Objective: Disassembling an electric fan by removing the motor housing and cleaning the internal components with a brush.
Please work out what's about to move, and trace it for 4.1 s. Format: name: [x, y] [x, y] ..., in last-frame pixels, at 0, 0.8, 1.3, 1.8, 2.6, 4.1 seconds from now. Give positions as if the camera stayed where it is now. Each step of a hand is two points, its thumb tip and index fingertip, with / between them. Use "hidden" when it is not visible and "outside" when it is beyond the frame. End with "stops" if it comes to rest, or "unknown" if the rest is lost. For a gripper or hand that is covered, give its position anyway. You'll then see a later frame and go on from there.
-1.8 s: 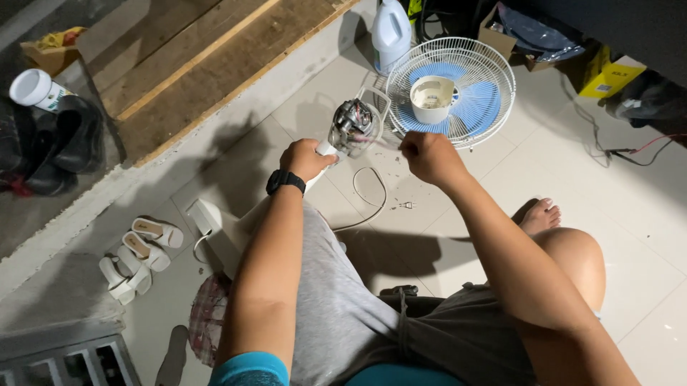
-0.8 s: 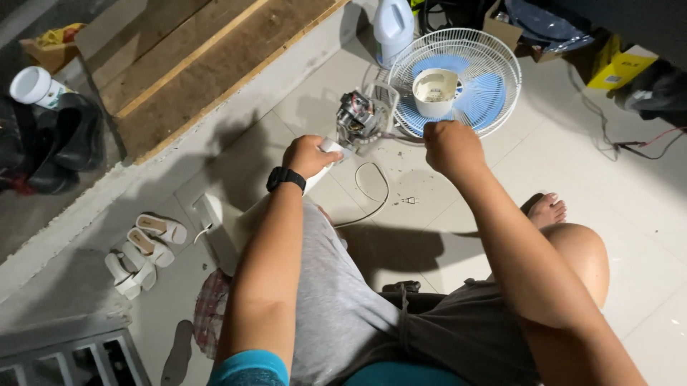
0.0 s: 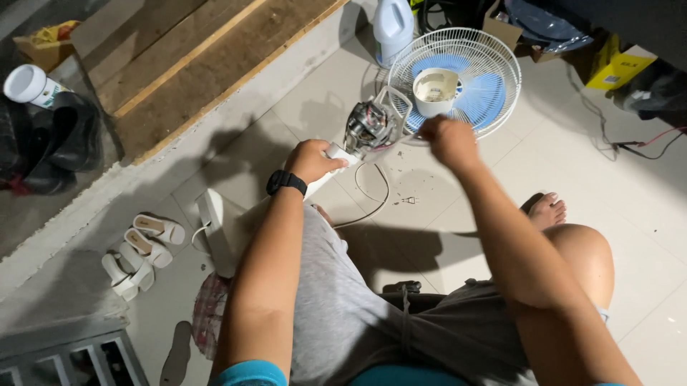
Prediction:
white fan stand with exposed motor: [315, 184] [303, 188] [305, 188] [302, 185] [326, 151] [297, 196]
pink and white toothbrush: [408, 137] [390, 134] [401, 134] [414, 123] [434, 99] [398, 167]
left hand: [342, 164]/[331, 162] [328, 167]/[320, 161] [329, 171]/[319, 161] [325, 169]/[315, 161] [334, 162]/[325, 153] [350, 176]/[346, 157]
right hand: [429, 136]/[426, 133] [405, 136]/[405, 132] [426, 125]/[420, 123] [434, 123]/[432, 119] [429, 119]/[433, 114] [360, 148]/[361, 167]

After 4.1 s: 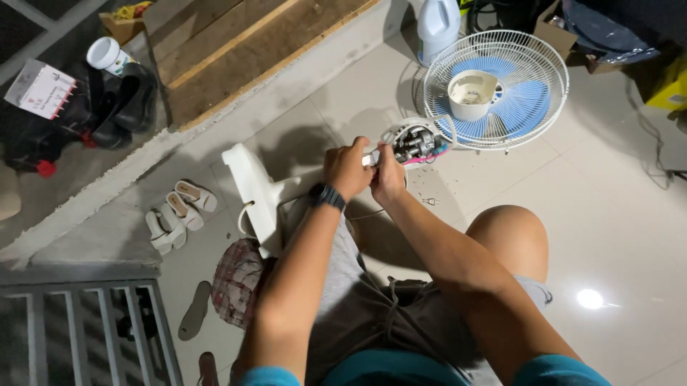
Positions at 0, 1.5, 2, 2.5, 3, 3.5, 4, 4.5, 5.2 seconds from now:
white fan stand with exposed motor: [313, 180] [286, 135] [282, 127] [295, 124] [288, 128] [305, 124] [302, 114] [292, 121] [296, 127]
pink and white toothbrush: [416, 162] [434, 111] [456, 102] [430, 122] [444, 101] [422, 123] [416, 136] [430, 128] [448, 138]
left hand: [366, 166]/[364, 146] [334, 106]/[330, 115] [337, 95]/[328, 102] [360, 104]/[341, 100] [369, 121]/[351, 104] [376, 126]/[357, 112] [367, 132]/[353, 121] [358, 128]/[344, 123] [355, 133]/[339, 119]
right hand: [380, 139]/[379, 158] [454, 120]/[447, 116] [487, 109]/[484, 103] [455, 122]/[457, 119] [475, 104]/[477, 103] [435, 127]/[441, 125] [438, 133]/[440, 132] [454, 119]/[456, 117] [475, 132]/[480, 131]

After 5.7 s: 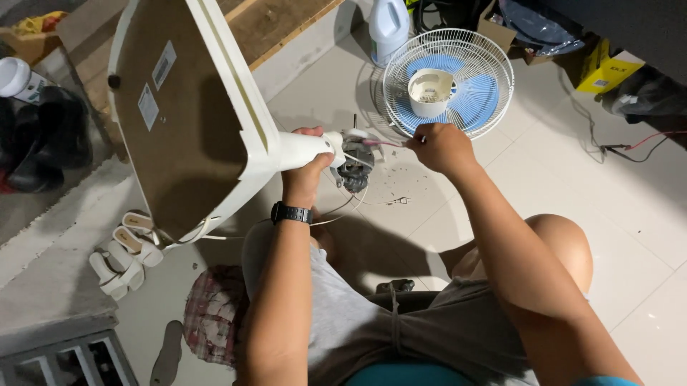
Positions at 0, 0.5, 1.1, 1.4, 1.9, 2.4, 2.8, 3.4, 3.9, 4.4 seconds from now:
white fan stand with exposed motor: [290, 150] [286, 135] [268, 124] [267, 130] [261, 128] [251, 132] [249, 130] [226, 144] [206, 154] [189, 170]
pink and white toothbrush: [389, 143] [394, 138] [371, 149] [378, 155] [384, 147] [377, 153] [382, 153] [387, 158] [379, 151] [356, 149]
left hand: [333, 155]/[314, 134] [343, 151]/[327, 133] [332, 151]/[315, 138] [330, 154]/[313, 140] [328, 148]/[310, 138] [322, 144]/[304, 137] [318, 143]/[298, 141] [297, 140]/[282, 136] [278, 141]/[263, 137] [263, 145]/[256, 145]
right hand: [412, 144]/[417, 143] [415, 130]/[419, 132] [391, 149]/[398, 147] [396, 151]/[402, 151] [404, 146]/[412, 141] [396, 156]/[403, 153] [397, 154]/[405, 152] [394, 160]/[403, 160] [395, 161]/[400, 166] [373, 164]/[369, 169]

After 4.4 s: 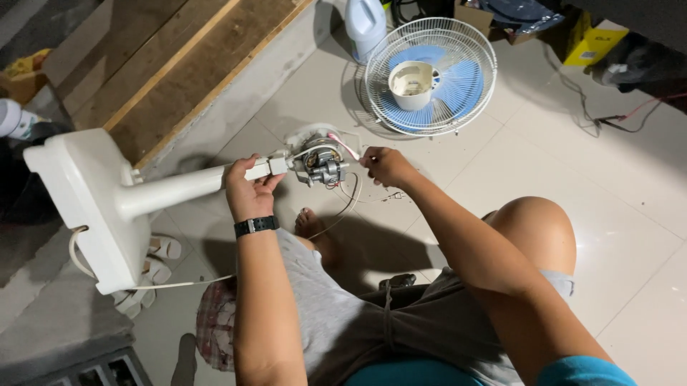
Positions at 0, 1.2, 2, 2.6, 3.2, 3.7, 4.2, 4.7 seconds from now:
white fan stand with exposed motor: [182, 188] [210, 195] [212, 201] [209, 210] [208, 206] [213, 206] [221, 202] [218, 202]
pink and white toothbrush: [348, 149] [356, 135] [360, 133] [391, 115] [380, 133] [366, 155] [361, 162] [384, 127]
left hand: [252, 156]/[246, 156] [258, 155]/[266, 164] [257, 157]/[260, 167] [253, 165]/[260, 172] [258, 161]/[262, 165] [259, 156]/[265, 163] [264, 152]/[274, 164] [262, 151]/[272, 165]
right hand: [366, 162]/[364, 167] [373, 146]/[378, 146] [380, 134]/[384, 133] [405, 115]/[412, 118] [393, 135]/[395, 133] [381, 158]/[381, 157] [376, 159]/[378, 158] [403, 124]/[410, 123]

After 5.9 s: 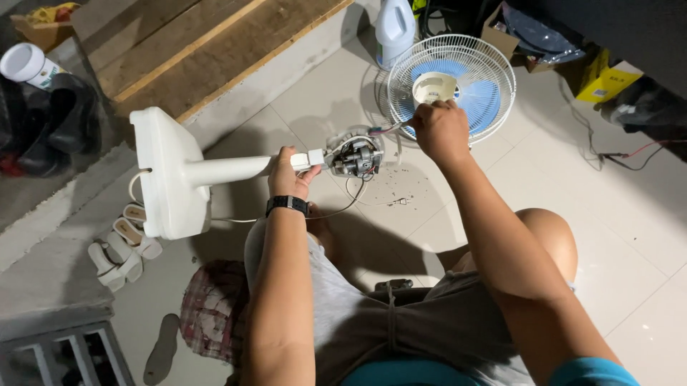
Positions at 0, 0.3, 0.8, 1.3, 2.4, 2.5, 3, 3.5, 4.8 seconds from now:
white fan stand with exposed motor: [236, 168] [245, 164] [247, 165] [243, 180] [250, 179] [246, 179] [250, 187] [254, 192] [238, 177]
pink and white toothbrush: [395, 127] [373, 143] [375, 139] [415, 106] [391, 161] [383, 159] [375, 150] [396, 133] [373, 142]
left hand: [291, 143]/[288, 151] [304, 145]/[300, 153] [309, 144]/[307, 154] [290, 131]/[294, 135] [288, 125]/[294, 135] [285, 127]/[291, 136] [285, 131]/[298, 142] [278, 136]/[292, 147] [268, 133]/[281, 146]
right hand: [416, 118]/[418, 118] [394, 138]/[396, 135] [401, 125]/[401, 124] [431, 126]/[433, 127] [401, 157]/[402, 155] [406, 155]/[408, 152] [392, 160]/[399, 159] [415, 136]/[421, 137] [381, 178]/[383, 176]

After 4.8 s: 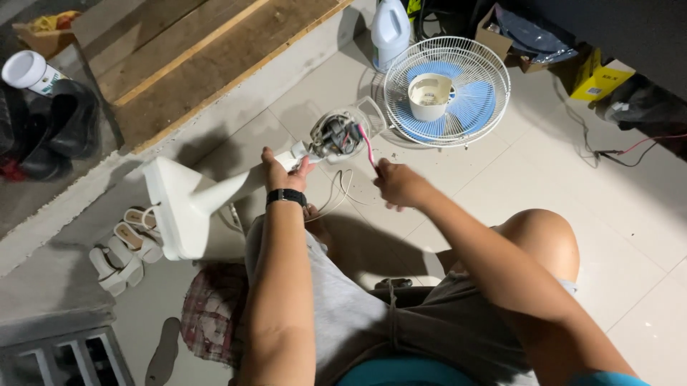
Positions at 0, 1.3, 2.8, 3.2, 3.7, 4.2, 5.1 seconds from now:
pink and white toothbrush: [369, 148] [369, 145] [390, 131] [399, 135] [401, 138] [389, 123] [407, 128]
right hand: [378, 183]/[379, 181] [384, 174]/[388, 175] [426, 137]/[418, 135] [428, 146]/[423, 143] [428, 154]/[427, 150] [413, 154]/[411, 150] [433, 167]/[430, 161]

